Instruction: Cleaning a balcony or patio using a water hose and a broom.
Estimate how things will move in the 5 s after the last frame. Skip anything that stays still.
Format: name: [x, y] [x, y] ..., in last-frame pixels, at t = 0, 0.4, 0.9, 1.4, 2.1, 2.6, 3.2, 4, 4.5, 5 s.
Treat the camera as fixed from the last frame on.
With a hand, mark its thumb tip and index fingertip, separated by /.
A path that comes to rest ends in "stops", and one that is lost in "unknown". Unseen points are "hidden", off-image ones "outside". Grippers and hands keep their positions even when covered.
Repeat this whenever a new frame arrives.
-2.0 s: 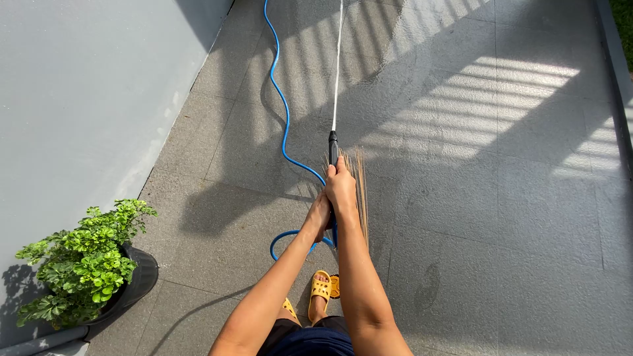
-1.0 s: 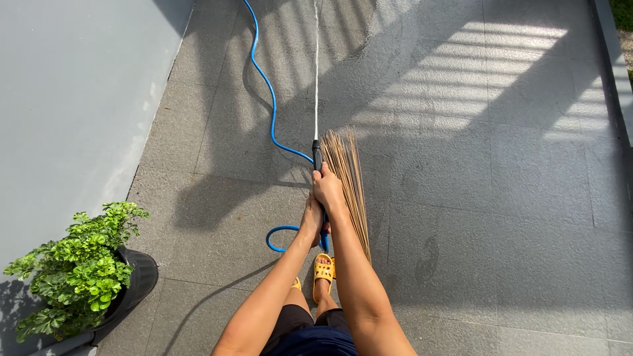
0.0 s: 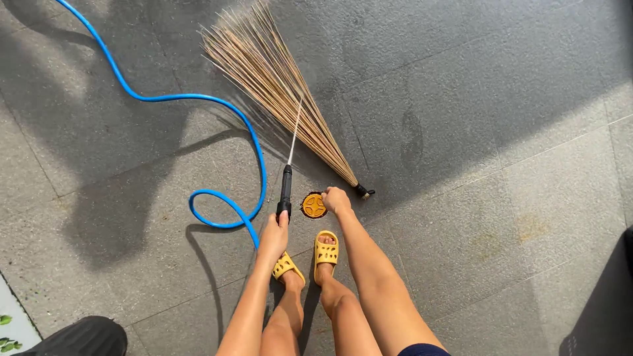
blue hose with black nozzle: [286, 192] [313, 167] [337, 167] [375, 217] outside outside outside outside outside outside
stick broom: [289, 107] [308, 104] [308, 107] [394, 176] outside outside outside outside outside outside
left hand: [284, 211]/[282, 221] [313, 188]/[306, 183] [332, 187]/[324, 175] [369, 225]/[355, 210] outside outside outside outside outside outside
right hand: [322, 194]/[326, 193] [351, 185]/[361, 172] [339, 199]/[346, 194] [389, 269]/[395, 265] outside outside outside outside outside outside

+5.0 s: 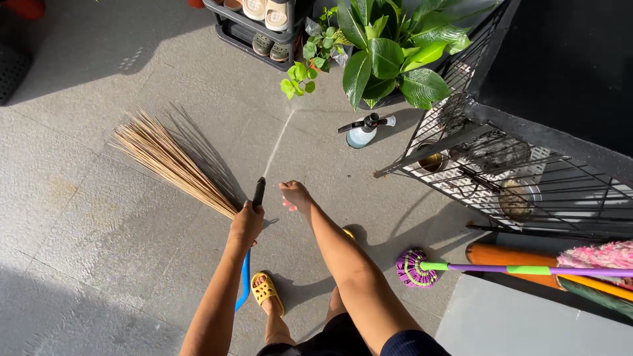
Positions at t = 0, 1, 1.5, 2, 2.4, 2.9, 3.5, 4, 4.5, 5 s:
blue hose with black nozzle: [258, 194] [279, 168] [286, 172] [288, 174] [300, 174] [298, 169] [298, 170] [298, 170] [296, 163] [298, 163]
pump spray bottle: [362, 133] [363, 126] [320, 158] [310, 169] stops
left hand: [260, 204]/[254, 208] [281, 173]/[278, 175] [288, 176]/[285, 179] [292, 180]/[289, 182] [317, 175]/[299, 176] [326, 177]/[299, 171] [324, 179]/[301, 174] [322, 171]/[298, 173] [320, 166]/[297, 166] [319, 168]/[296, 164]
right hand: [279, 183]/[281, 190] [348, 114]/[348, 119] [321, 168]/[322, 171] [303, 163]/[310, 151] [312, 157]/[310, 152] [306, 159]/[308, 158] [305, 157]/[308, 156] [305, 149]/[310, 149] [307, 157]/[309, 157] [305, 154]/[307, 155]

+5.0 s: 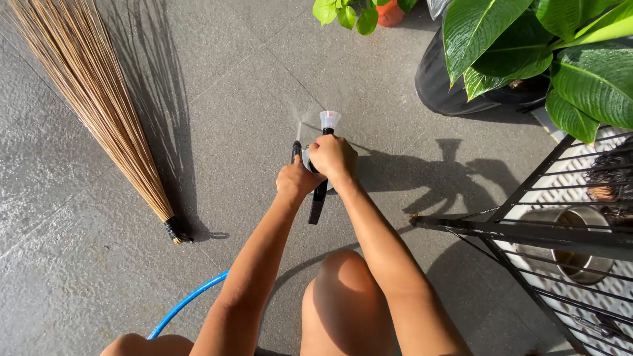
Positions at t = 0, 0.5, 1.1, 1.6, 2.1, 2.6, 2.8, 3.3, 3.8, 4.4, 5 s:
blue hose with black nozzle: [297, 153] [294, 155] [295, 154] [295, 152] [294, 153] [295, 152] [293, 152] [294, 152] [293, 151] [293, 151] [259, 145]
left hand: [330, 177]/[294, 154] [331, 173]/[290, 157] [332, 168]/[294, 159] [330, 171]/[291, 154] [331, 170]/[290, 154] [330, 172]/[291, 158] [333, 172]/[292, 156] [332, 170]/[292, 155] [329, 170]/[291, 155] [329, 170]/[290, 155] [273, 165]/[255, 145]
right hand: [314, 141]/[318, 146] [316, 122]/[323, 130] [311, 139]/[318, 141] [314, 128]/[318, 132] [311, 136]/[318, 138] [313, 125]/[319, 135] [315, 134]/[319, 140] [315, 113]/[321, 125] [311, 131]/[316, 138] [309, 120]/[315, 131] [347, 159]/[343, 166]

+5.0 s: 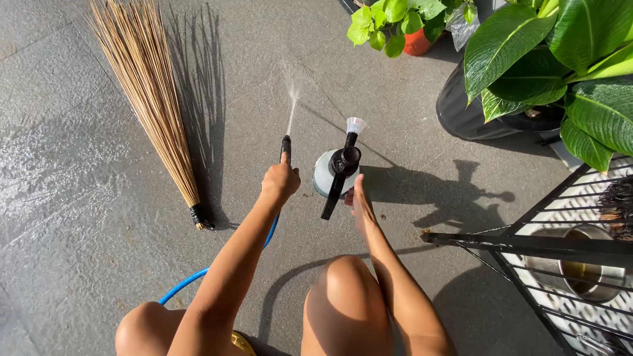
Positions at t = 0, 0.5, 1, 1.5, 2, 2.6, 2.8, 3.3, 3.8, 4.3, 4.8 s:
blue hose with black nozzle: [286, 151] [237, 164] [204, 173] [195, 172] [192, 166] [200, 163] [197, 166] [192, 171] [219, 179] [263, 182] [282, 186]
pump spray bottle: [337, 170] [338, 179] [332, 182] [331, 181] [328, 180] [326, 170] [315, 167] [321, 174] [341, 201] [363, 219] [369, 215]
left hand: [296, 171]/[282, 152] [245, 182]/[232, 163] [213, 189]/[198, 171] [205, 188]/[189, 168] [204, 184]/[185, 164] [209, 179]/[193, 161] [206, 182]/[191, 162] [201, 188]/[185, 168] [224, 196]/[214, 174] [264, 203]/[260, 177] [281, 205]/[280, 182]
right hand: [367, 173]/[361, 181] [357, 168]/[345, 184] [341, 172]/[339, 186] [337, 170]/[337, 183] [336, 169]/[335, 182] [334, 157]/[334, 168] [319, 156]/[319, 167] [327, 161]/[327, 173] [353, 183]/[350, 196] [384, 198]/[374, 211] [391, 197]/[380, 206]

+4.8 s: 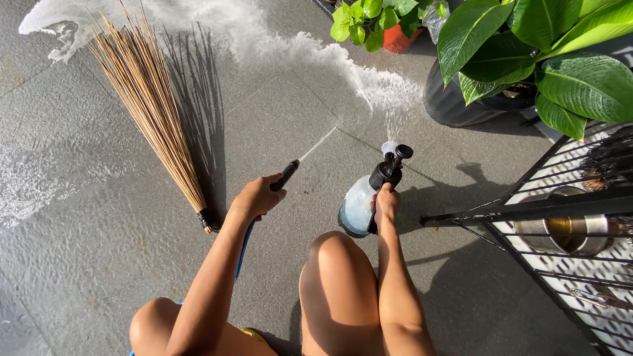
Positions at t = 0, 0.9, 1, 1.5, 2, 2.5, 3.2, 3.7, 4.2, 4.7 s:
blue hose with black nozzle: [284, 176] [261, 183] [250, 182] [274, 197] [339, 213] [392, 238] [408, 247] stops
pump spray bottle: [368, 200] [350, 199] [344, 202] [350, 214] [413, 274] [459, 335] [486, 323] [519, 341] stops
deep steel water bowl: [569, 222] [569, 222] [569, 222] [569, 222] [569, 222] [569, 222] [569, 222] [574, 216] [586, 210] [570, 216]
left hand: [285, 193]/[282, 173] [263, 198]/[260, 180] [253, 199]/[248, 179] [269, 213]/[273, 196] [332, 226]/[338, 209] [382, 251]/[391, 234] [399, 262]/[405, 242] stops
right hand: [388, 182]/[378, 192] [363, 181]/[361, 193] [356, 185]/[356, 196] [363, 196]/[361, 209] [411, 261]/[404, 272] [451, 326]/[439, 331] [456, 307]/[448, 324] [539, 233]/[539, 225] [580, 231]/[577, 220] [549, 234]/[542, 229]

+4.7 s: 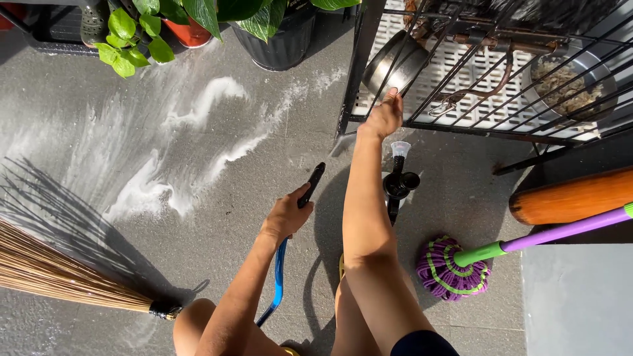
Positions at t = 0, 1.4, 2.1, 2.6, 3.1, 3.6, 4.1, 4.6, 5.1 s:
blue hose with black nozzle: [311, 185] [313, 181] [333, 188] [348, 201] [342, 198] [366, 110] [392, 50] [363, 125] [351, 173]
pump spray bottle: [395, 188] [395, 188] [394, 194] [393, 207] [403, 207] [403, 200] [409, 201] stops
left hand: [311, 204]/[308, 181] [313, 202]/[309, 180] [334, 207]/[330, 184] [349, 217]/[343, 196] [344, 218]/[338, 193] [365, 134]/[363, 107] [385, 74]/[383, 47] [360, 149]/[359, 119] [351, 191]/[349, 173]
right hand: [398, 89]/[394, 89] [392, 92]/[388, 89] [403, 199]/[381, 206] [396, 208]/[387, 215] [399, 208]/[389, 217] [396, 203]/[388, 211] stops

